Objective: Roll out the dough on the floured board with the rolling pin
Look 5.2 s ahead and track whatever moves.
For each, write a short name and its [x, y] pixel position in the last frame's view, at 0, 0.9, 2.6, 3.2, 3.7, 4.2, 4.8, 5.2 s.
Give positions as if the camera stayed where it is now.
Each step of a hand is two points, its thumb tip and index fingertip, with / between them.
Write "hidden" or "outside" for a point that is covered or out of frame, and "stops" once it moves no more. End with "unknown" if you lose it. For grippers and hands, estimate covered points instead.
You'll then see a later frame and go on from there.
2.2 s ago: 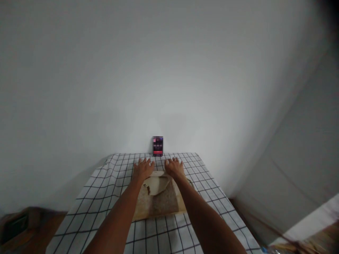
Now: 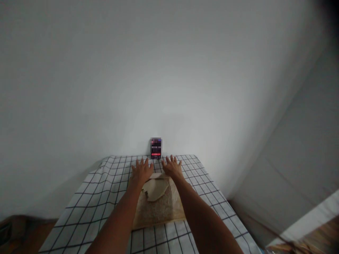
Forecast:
wooden rolling pin: [157, 175] [156, 195] [154, 197] [155, 181] [156, 174] [155, 180] [158, 205] [156, 200]
left hand: [152, 164]/[148, 159] [149, 189]/[146, 180] [144, 198]/[142, 185] [150, 178]/[149, 172] [150, 164]/[145, 161] [149, 175]/[146, 168] [151, 212]/[146, 193] [150, 203]/[146, 187]
right hand: [162, 161]/[166, 157] [165, 184]/[167, 178] [162, 189]/[163, 185] [160, 174]/[160, 172] [161, 164]/[163, 166] [163, 173]/[163, 175] [167, 202]/[167, 189] [165, 194]/[165, 184]

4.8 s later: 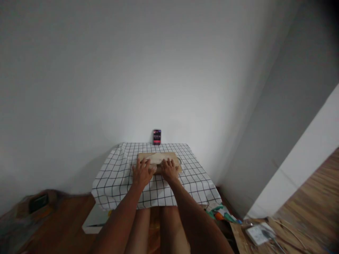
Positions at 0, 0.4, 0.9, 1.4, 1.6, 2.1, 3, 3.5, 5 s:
wooden rolling pin: [157, 167] [157, 164] [158, 155] [158, 155] [157, 155] [157, 165] [157, 156] [158, 154] [160, 159]
left hand: [153, 168]/[150, 160] [153, 165]/[150, 157] [153, 149]/[150, 144] [153, 149]/[149, 145] [152, 152]/[151, 147] [150, 167]/[149, 159] [154, 152]/[154, 152] unknown
right hand: [163, 165]/[164, 160] [162, 161]/[163, 157] [162, 145]/[164, 144] [163, 146]/[165, 146] [163, 149]/[164, 148] [161, 164]/[164, 158] [161, 149]/[164, 148] [162, 149]/[165, 155] [165, 153]/[165, 154]

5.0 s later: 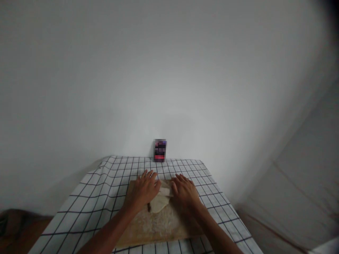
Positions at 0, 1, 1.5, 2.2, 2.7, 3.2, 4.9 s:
wooden rolling pin: [165, 191] [163, 198] [169, 180] [174, 178] [179, 175] [184, 174] [184, 174]
flat piece of dough: [160, 199] [160, 199] [160, 199] [158, 188] [153, 177] [159, 198] [164, 200]
left hand: [158, 181]/[158, 176] [159, 191]/[157, 183] [145, 196]/[147, 189] [157, 184]/[154, 187] [153, 174]/[149, 176] [149, 179]/[147, 180] [156, 194]/[160, 188]
right hand: [173, 183]/[171, 182] [168, 195]/[171, 186] [178, 191]/[180, 190] [182, 189]/[182, 190] [185, 188]/[184, 189] [189, 188]/[188, 193] [188, 188]/[188, 195]

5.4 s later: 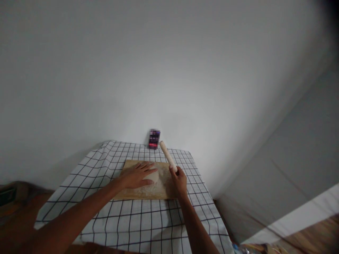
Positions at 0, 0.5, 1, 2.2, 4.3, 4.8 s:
wooden rolling pin: [169, 157] [169, 157] [169, 157] [153, 174] [152, 167] [154, 174]
left hand: [152, 182]/[158, 171] [157, 164]/[157, 158] [158, 172]/[159, 164] [149, 164]/[150, 161] [149, 155]/[144, 157] [149, 166]/[148, 166]
right hand: [171, 167]/[171, 173] [171, 167]/[172, 173] [171, 166]/[172, 173] [155, 177]/[162, 179] unknown

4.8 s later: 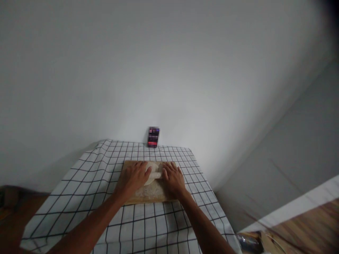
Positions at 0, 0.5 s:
wooden rolling pin: [155, 175] [152, 166]
left hand: [150, 167]/[149, 166] [148, 154]/[145, 158]
right hand: [164, 170]/[162, 166] [160, 154]/[161, 159]

